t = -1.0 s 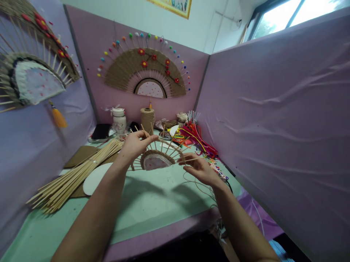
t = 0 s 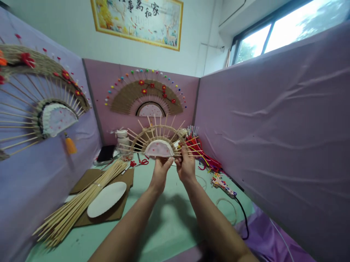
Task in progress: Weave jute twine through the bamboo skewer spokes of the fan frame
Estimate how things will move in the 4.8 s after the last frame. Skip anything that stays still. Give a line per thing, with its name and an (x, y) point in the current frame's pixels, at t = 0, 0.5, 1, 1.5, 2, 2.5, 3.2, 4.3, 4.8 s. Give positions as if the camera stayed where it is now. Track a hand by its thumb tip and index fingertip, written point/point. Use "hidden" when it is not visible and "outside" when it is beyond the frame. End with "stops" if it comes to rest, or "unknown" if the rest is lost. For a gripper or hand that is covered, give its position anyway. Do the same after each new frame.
bamboo skewer fan frame: (160, 140) (140, 150) (140, 151) (135, 149) (130, 149) (138, 151) (146, 152) (142, 151) (141, 150)
jute twine strand: (205, 182) (201, 187) (201, 190) (203, 187) (205, 187) (203, 189) (206, 188) (206, 188) (217, 200)
left hand: (171, 157)/(167, 157) (154, 154)/(157, 146) (151, 155)/(156, 148) (147, 154)/(152, 147) (146, 154)/(150, 148) (152, 154)/(155, 149) (155, 157)/(163, 153) (153, 157)/(159, 152) (152, 157)/(159, 153)
right hand: (183, 145)/(181, 147) (168, 158)/(168, 157) (166, 163)/(167, 161) (171, 164)/(170, 164) (174, 168)/(174, 169) (163, 176)/(162, 178) (174, 167)/(173, 170) (175, 167)/(176, 169) (183, 168)/(182, 169)

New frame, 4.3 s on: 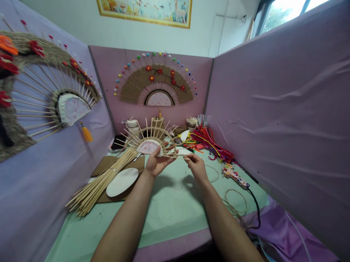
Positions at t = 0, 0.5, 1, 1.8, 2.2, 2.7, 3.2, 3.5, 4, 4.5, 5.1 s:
bamboo skewer fan frame: (150, 140) (150, 138) (151, 139) (157, 142) (163, 144) (164, 147) (161, 144) (158, 144) (168, 147) stops
jute twine strand: (215, 178) (227, 190) (229, 189) (228, 190) (228, 190) (227, 191) (228, 190) (229, 190) (228, 191) (228, 191) (233, 188)
left hand: (161, 145)/(167, 141) (160, 146)/(167, 142) (162, 146)/(168, 143) (166, 148)/(174, 146) (171, 152)/(178, 148) (174, 154)/(183, 151) (170, 151)/(177, 148) (168, 151)/(175, 149) (175, 157)/(184, 156) (174, 157)/(184, 157) (173, 157)/(182, 160)
right hand: (184, 156)/(185, 158) (192, 157)/(191, 158) (193, 158)/(193, 160) (197, 156)/(196, 158) (187, 152)/(187, 155) (191, 151)/(190, 153) (196, 153)/(195, 155) (197, 155)/(196, 155) (192, 154)/(192, 156) (191, 154)/(192, 157) (199, 155)/(199, 157)

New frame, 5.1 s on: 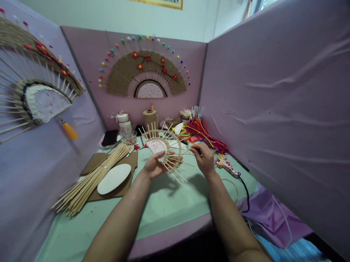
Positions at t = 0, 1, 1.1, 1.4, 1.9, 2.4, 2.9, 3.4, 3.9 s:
bamboo skewer fan frame: (162, 142) (166, 145) (166, 145) (166, 145) (167, 145) (168, 146) stops
left hand: (165, 152)/(174, 154) (166, 157)/(176, 159) (165, 157)/(176, 159) (166, 160)/(176, 159) (167, 160)/(178, 160) (168, 161)/(178, 160) (170, 167)/(180, 160) stops

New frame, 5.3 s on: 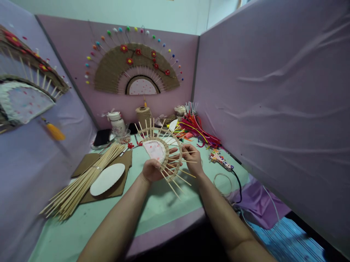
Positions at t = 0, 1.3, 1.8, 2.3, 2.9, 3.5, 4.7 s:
bamboo skewer fan frame: (162, 146) (168, 157) (170, 159) (169, 160) (167, 157) (168, 166) (164, 162)
jute twine strand: (215, 177) (217, 179) (215, 176) (222, 178) (217, 176) (197, 177) (194, 180)
left hand: (160, 165)/(177, 149) (159, 170)/(176, 166) (159, 173)/(177, 171) (159, 173)/(177, 168) (159, 169)/(172, 166) (169, 165)/(175, 160) (165, 153)/(167, 153)
right hand: (182, 147)/(182, 150) (193, 155)/(197, 156) (194, 152)/(202, 156) (185, 150)/(185, 152) (180, 146)/(179, 139) (174, 149)/(177, 146) (172, 152)/(173, 148)

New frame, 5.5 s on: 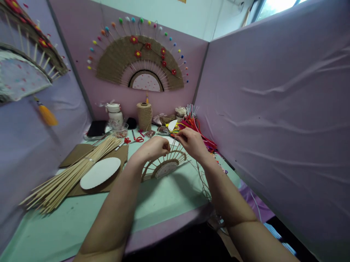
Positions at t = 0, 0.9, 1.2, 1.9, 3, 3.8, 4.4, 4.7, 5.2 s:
bamboo skewer fan frame: (164, 162) (162, 163) (164, 162) (164, 161) (168, 151) (172, 145) (157, 135) (152, 138) (157, 134)
jute twine strand: (201, 177) (195, 182) (198, 186) (200, 190) (207, 186) (204, 182) (199, 169) (194, 167) (194, 166)
left hand: (164, 151)/(168, 154) (166, 152)/(166, 152) (173, 150)/(176, 139) (170, 151)/(176, 138) (168, 148)/(166, 152) (169, 139)/(170, 141) (147, 128)/(147, 128) (140, 127)/(141, 126) (132, 121)/(133, 107)
right hand: (177, 137)/(177, 139) (180, 153)/(180, 151) (181, 153)/(181, 154) (180, 153)/(180, 156) (192, 145)/(192, 148) (192, 142)/(191, 137) (171, 119)/(168, 119) stops

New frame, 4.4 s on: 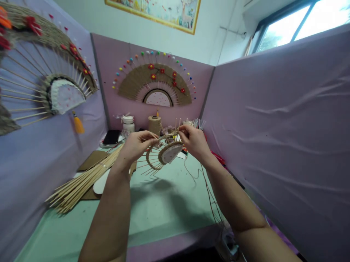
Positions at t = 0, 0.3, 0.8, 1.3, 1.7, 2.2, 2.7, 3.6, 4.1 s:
bamboo skewer fan frame: (167, 146) (162, 149) (167, 146) (168, 147) (172, 145) (172, 146) (173, 145) (176, 146) (178, 145)
jute twine strand: (206, 182) (201, 180) (201, 179) (202, 180) (201, 180) (202, 181) (201, 179) (199, 180) (205, 170)
left hand: (159, 139)/(159, 140) (153, 138)/(153, 138) (149, 133)/(150, 122) (141, 129)/(142, 118) (163, 136)/(160, 117) (167, 135)/(163, 117) (169, 137)/(162, 119) (173, 137)/(171, 127) (174, 138)/(173, 135)
right hand: (180, 132)/(178, 133) (177, 133)/(175, 135) (178, 133)/(175, 134) (179, 134)/(177, 134) (179, 132)/(177, 133) (182, 132)/(179, 132) (181, 136)/(179, 133) (187, 143)/(184, 136) (198, 137)/(197, 139)

